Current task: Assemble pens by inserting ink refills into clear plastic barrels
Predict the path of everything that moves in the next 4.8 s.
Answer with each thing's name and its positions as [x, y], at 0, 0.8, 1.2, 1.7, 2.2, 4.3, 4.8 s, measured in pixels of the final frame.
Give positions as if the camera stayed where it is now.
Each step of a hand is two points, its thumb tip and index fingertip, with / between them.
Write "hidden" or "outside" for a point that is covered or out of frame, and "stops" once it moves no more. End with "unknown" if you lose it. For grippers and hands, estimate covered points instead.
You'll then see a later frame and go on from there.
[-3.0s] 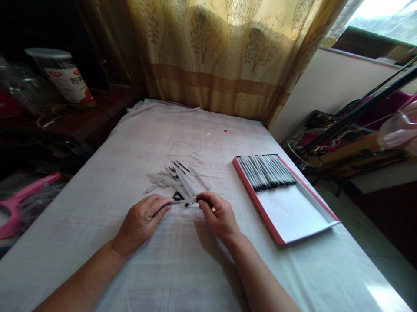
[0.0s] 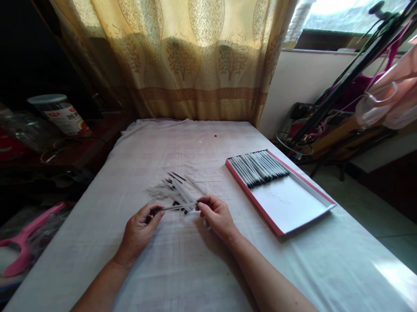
clear plastic pen: [179, 206] [198, 203] [192, 208] [190, 213] [187, 218] [240, 175] [240, 175]
clear pen cap: hidden [156, 191] [167, 207] [174, 213] [174, 217] hidden hidden
left hand: [162, 212]/[162, 209] [160, 199]/[159, 197] [166, 212]/[166, 206] [172, 217]/[175, 211] [173, 220]/[176, 215] [174, 214]/[178, 202] [173, 214]/[178, 202]
right hand: [198, 204]/[196, 204] [209, 204]/[206, 205] [207, 207]/[204, 209] [203, 213]/[198, 214] [198, 219]/[193, 223] unknown

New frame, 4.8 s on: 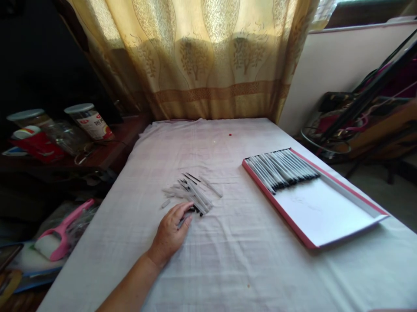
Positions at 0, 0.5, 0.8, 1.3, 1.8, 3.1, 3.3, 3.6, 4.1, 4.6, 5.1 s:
thin black ink refill: [199, 181] [199, 181] [199, 181] [199, 181] [199, 181] [197, 184] [200, 178] [209, 173] [210, 180] [207, 182] [211, 181]
left hand: [188, 217]/[193, 205] [176, 211]/[180, 205] [162, 201]/[162, 195] [167, 206]/[166, 205] [174, 208]/[175, 203] [174, 196]/[176, 193] [172, 196]/[175, 190] stops

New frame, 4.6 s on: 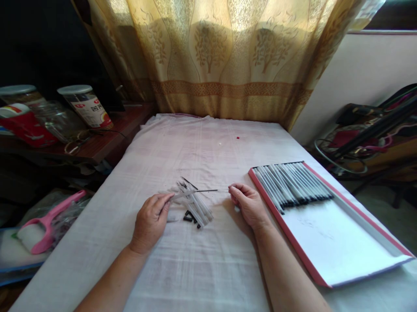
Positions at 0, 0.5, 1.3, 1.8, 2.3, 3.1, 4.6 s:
clear plastic pen barrel: [177, 196] [180, 196] [189, 201] [178, 195] [189, 200] stops
small black pen end plug: hidden hidden hidden [190, 215] [211, 194] [206, 199] [209, 199]
left hand: [169, 202]/[174, 194] [169, 202]/[174, 195] [178, 208]/[181, 202] [170, 202]/[172, 196] [174, 205]/[179, 200] [176, 207]/[181, 202] [179, 209]/[179, 199]
right hand: [230, 187]/[229, 188] [234, 187]/[234, 187] [205, 198]/[199, 193] [190, 221]/[190, 221] [211, 197]/[208, 195] [208, 202]/[202, 198] [211, 201]/[208, 202]

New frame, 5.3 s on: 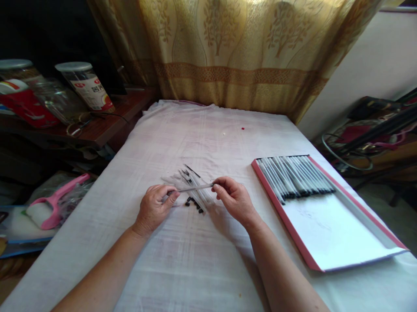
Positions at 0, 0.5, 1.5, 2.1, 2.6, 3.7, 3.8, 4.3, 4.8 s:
clear plastic pen barrel: [192, 189] [191, 189] [202, 192] [197, 193] [195, 199] [278, 176] [275, 177] [275, 180] [272, 178]
clear pen cap: hidden hidden [173, 201] [178, 196] [181, 199] hidden hidden hidden hidden
left hand: [179, 193]/[177, 194] [178, 191]/[176, 190] [175, 201]/[174, 197] [180, 199]/[182, 196] [182, 201]/[185, 198] [183, 199]/[187, 189] [183, 198]/[187, 190] [184, 199]/[187, 190] [174, 190]/[177, 185]
right hand: [215, 187]/[211, 187] [214, 188]/[211, 188] [222, 187]/[221, 185] [216, 194]/[210, 191] [210, 202]/[205, 201] [288, 181]/[285, 180] [284, 181]/[281, 182] [287, 202]/[289, 203] [281, 200]/[285, 203]

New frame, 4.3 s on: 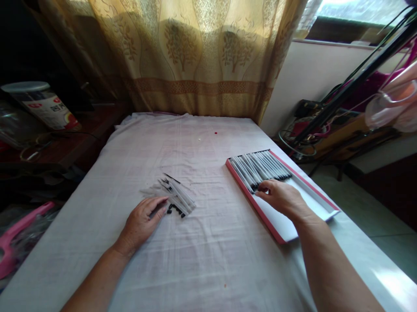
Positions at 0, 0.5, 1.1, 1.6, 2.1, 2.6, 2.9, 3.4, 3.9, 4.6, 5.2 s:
thin black ink refill: [177, 181] [177, 181] [177, 181] [176, 181] [183, 177] [187, 184] [185, 186] [186, 186] hidden hidden hidden
left hand: [165, 207]/[168, 199] [154, 201]/[157, 196] [146, 198]/[149, 187] [148, 198]/[149, 196] [144, 197]/[148, 193] [144, 199]/[148, 194] [144, 199]/[148, 194] [145, 199]/[149, 194] [155, 202]/[159, 196] stops
right hand: [256, 192]/[259, 193] [252, 191]/[255, 194] [186, 197]/[183, 194] [180, 190]/[179, 192] [194, 184]/[193, 184] [204, 180]/[202, 180] [200, 182]/[198, 182] [202, 181]/[200, 182] [179, 197]/[177, 184] [186, 214]/[183, 214] [189, 207]/[190, 212]

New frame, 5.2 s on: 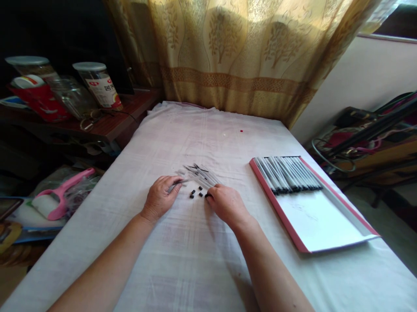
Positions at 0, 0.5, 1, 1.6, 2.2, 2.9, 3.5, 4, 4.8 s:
clear plastic pen barrel: [180, 182] [185, 185] [189, 186] [195, 187] [196, 187] [195, 188] [196, 186] [197, 186] [200, 187]
small black pen end plug: [207, 196] [209, 181] [207, 184] hidden hidden [210, 186] [215, 184] stops
left hand: [180, 184]/[183, 180] [183, 187]/[187, 183] [184, 187]/[187, 183] [188, 190]/[191, 186] [188, 190]/[191, 187] [189, 190]/[191, 188] [182, 185]/[181, 189] [185, 187]/[183, 189] [187, 190]/[186, 191]
right hand: [210, 195]/[209, 200] [209, 186]/[205, 183] [208, 186]/[204, 183] [208, 182]/[212, 195] [209, 187]/[208, 190] [211, 188]/[210, 191] [216, 185]/[215, 191] stops

